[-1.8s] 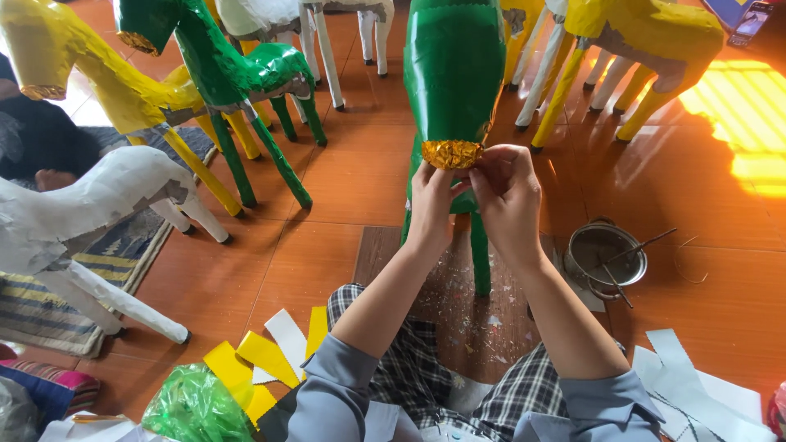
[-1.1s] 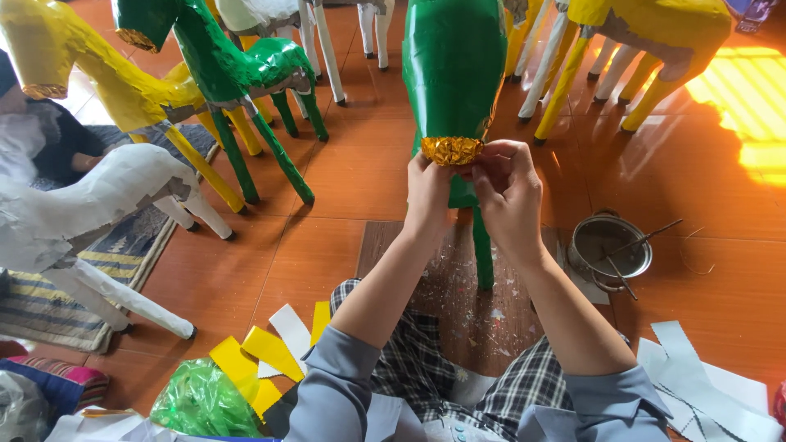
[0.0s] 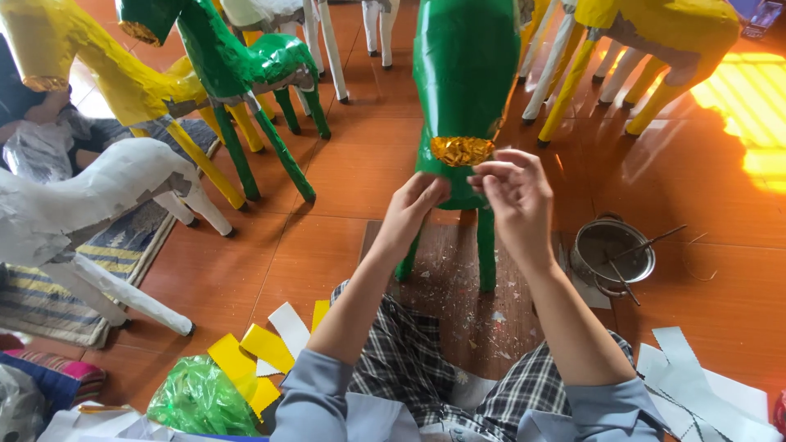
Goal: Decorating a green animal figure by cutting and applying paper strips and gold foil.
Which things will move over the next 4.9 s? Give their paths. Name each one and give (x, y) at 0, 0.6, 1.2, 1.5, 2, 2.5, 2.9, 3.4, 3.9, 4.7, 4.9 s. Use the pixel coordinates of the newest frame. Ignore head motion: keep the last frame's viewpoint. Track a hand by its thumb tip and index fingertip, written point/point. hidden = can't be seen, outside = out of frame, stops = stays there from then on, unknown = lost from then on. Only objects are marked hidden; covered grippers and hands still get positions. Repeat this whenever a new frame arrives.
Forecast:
green paper horse figure: (462, 117) (462, 145) (390, 87) (360, 57) (341, 65) stops
left hand: (440, 181)/(448, 182) (359, 290)/(361, 287) (360, 270)/(359, 271) (358, 266)/(361, 265) (361, 265)/(363, 264) (361, 259)/(363, 259) (359, 262)/(362, 262) (347, 273)/(350, 273) (301, 372)/(299, 378) (266, 394)/(242, 402) (256, 393)/(245, 387)
right hand: (488, 179)/(496, 154) (456, 219)/(467, 206) (407, 152)/(406, 151) (337, 112)/(346, 111) (302, 109)/(316, 93) (375, 213)/(376, 211) (411, 285)/(418, 296) (472, 318)/(472, 317) (461, 316)/(462, 311) (463, 324)/(464, 318) (448, 351)/(444, 362)

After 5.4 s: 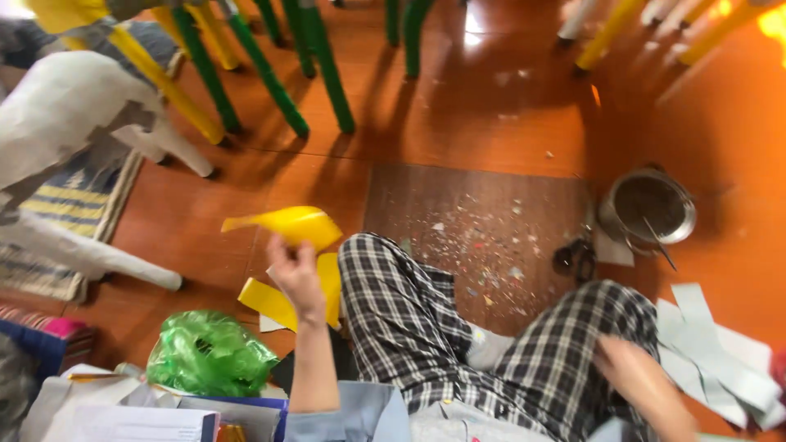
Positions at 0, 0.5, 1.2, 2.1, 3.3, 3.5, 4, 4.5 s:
yellow paper strip with pale back: (292, 226) (440, 295) (446, 296) (453, 294) (406, 308) (411, 295) (415, 307) (420, 311)
left hand: (304, 242)/(288, 229) (421, 300)/(422, 271) (437, 290)/(446, 284) (446, 288)/(449, 293) (365, 271)/(355, 248) (390, 275)/(399, 262) (393, 282)/(417, 285) (409, 281)/(429, 293)
right hand: (595, 358)/(598, 356) (456, 303)/(459, 278) (456, 289)/(456, 290) (461, 291)/(460, 288) (430, 332)/(426, 332) (429, 320)/(424, 317) (442, 346)/(438, 330) (634, 317)/(635, 316)

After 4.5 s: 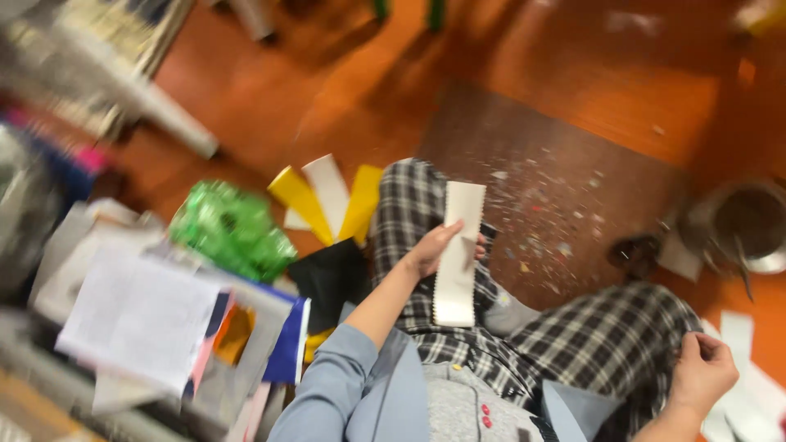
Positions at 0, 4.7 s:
yellow paper strip with pale back: (458, 254) (521, 255)
left hand: (464, 221)/(482, 240) (499, 219)/(497, 218)
right hand: (692, 334)/(692, 334) outside

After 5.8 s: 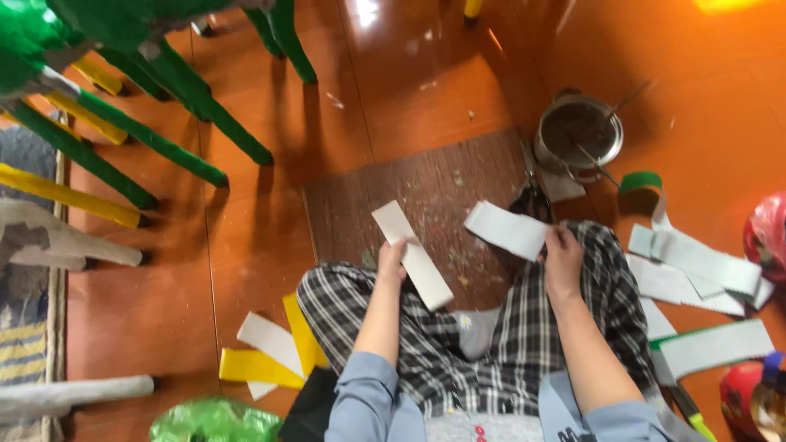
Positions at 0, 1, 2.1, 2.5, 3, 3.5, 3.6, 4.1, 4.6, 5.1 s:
yellow paper strip with pale back: (413, 255) (407, 233) stops
long white paper strip: (506, 230) (401, 291) (418, 307) (426, 293) (413, 304) (406, 306) (408, 306) (409, 301) (423, 266) (428, 266)
left hand: (408, 233)/(404, 231) (387, 249)/(416, 252) (389, 261)/(404, 259) (378, 255)/(402, 255) (370, 259)/(413, 257) (364, 261)/(408, 261) (363, 262)/(407, 260) (369, 258)/(394, 258) (425, 262)/(422, 251) (436, 243)/(432, 249)
right hand: (549, 226)/(542, 231) (408, 355)/(413, 351) (429, 297)/(439, 311) (441, 278)/(434, 283) (429, 309)/(432, 308) (426, 308)/(417, 297) (425, 307)/(417, 297) (426, 303)/(416, 278) (470, 210)/(461, 197) (519, 202)/(535, 173)

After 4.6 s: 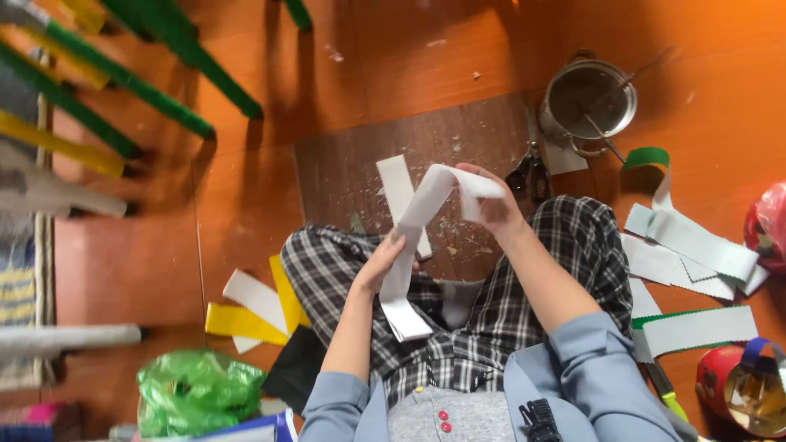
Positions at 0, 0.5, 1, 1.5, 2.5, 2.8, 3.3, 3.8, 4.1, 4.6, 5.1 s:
long white paper strip: (411, 239) (424, 229) (377, 243) (359, 283) (351, 294) (351, 291) (352, 290) (354, 291) (354, 291) (348, 283) (435, 240)
short white paper piece: hidden hidden hidden hidden (357, 202) (373, 206) stops
black-handled scissors: (532, 166) (522, 167) (455, 263) (433, 280) (424, 276) (418, 275) (417, 277) (418, 278) (417, 274) (477, 173) (491, 187)
left hand: (413, 236)/(411, 223) (427, 216)/(424, 221) (400, 208)/(399, 203) (379, 258)/(390, 242) (376, 263)/(388, 251) (373, 259)/(385, 251) (373, 260)/(386, 254) (376, 260)/(388, 256) (375, 256)/(387, 253) (331, 226)/(349, 233) (379, 200)/(402, 193)
right hand: (465, 182)/(457, 168) (519, 177)/(540, 146) (453, 290)/(455, 250) (424, 323)/(415, 267) (418, 310)/(410, 266) (409, 309)/(399, 265) (417, 307)/(399, 271) (419, 307)/(400, 273) (416, 302)/(404, 269) (478, 196)/(484, 177) (447, 256)/(434, 245)

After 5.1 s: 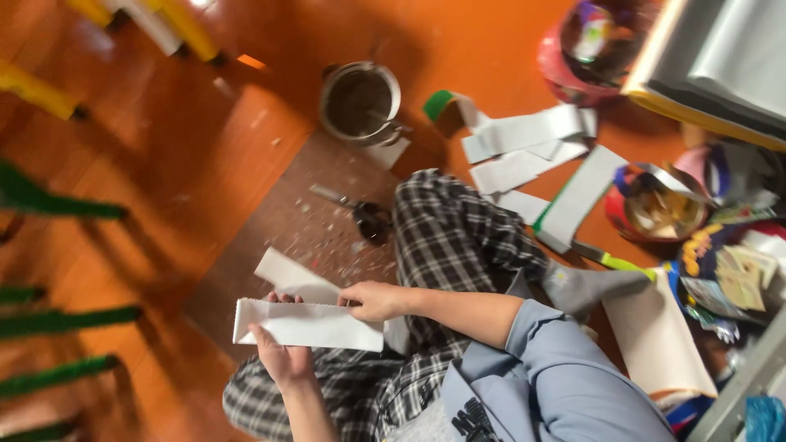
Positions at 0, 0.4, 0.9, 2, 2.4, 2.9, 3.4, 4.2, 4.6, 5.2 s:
long white paper strip: (309, 324) (462, 158) (591, 191) (595, 163) stops
green paper strip with white back: (580, 196) (580, 196) (580, 196) (580, 196) (567, 223) (550, 249) (408, 353) (344, 353) (352, 342) (343, 320)
left hand: (251, 323)/(273, 295) (393, 303)/(398, 296) (392, 301)/(394, 292) (392, 304)/(396, 294) (391, 305)/(394, 295) (385, 304)/(395, 304) (382, 328)/(403, 302) (366, 328)/(366, 302) (367, 320)/(375, 311) (354, 323)/(358, 317)
right hand: (350, 310)/(339, 306) (502, 197)/(500, 189) (590, 222)/(592, 209) (585, 192)/(595, 182) (558, 234)/(562, 231) (522, 238)/(517, 239) outside/(370, 441) (388, 311)/(392, 318) (382, 300)/(383, 296) (437, 229)/(455, 196)

